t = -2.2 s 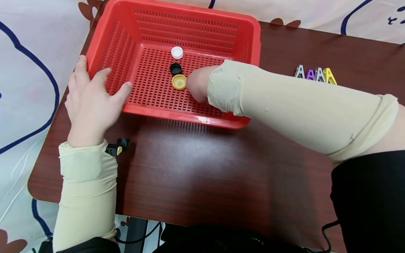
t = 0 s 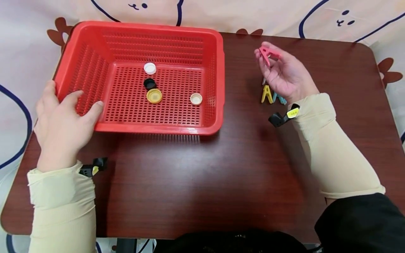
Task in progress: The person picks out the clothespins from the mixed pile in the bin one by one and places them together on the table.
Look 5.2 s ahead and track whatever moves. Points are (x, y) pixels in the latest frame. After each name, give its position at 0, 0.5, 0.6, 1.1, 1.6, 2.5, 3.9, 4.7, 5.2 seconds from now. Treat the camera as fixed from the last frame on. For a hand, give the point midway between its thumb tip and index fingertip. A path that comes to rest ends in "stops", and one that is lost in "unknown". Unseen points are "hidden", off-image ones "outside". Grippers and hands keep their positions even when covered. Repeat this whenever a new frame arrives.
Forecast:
pink clothespin: (268, 55) (255, 95) (252, 96) (250, 95) (260, 84) (313, 64) (305, 75) stops
right hand: (262, 44) (244, 83) (243, 85) (244, 85) (258, 74) (312, 55) (302, 66) (325, 73) (322, 81)

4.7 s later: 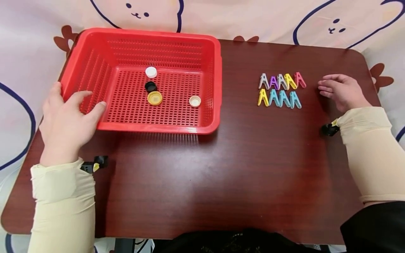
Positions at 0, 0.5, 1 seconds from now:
left hand: (89, 99) (85, 97) (80, 91)
right hand: (318, 78) (315, 85) (312, 101)

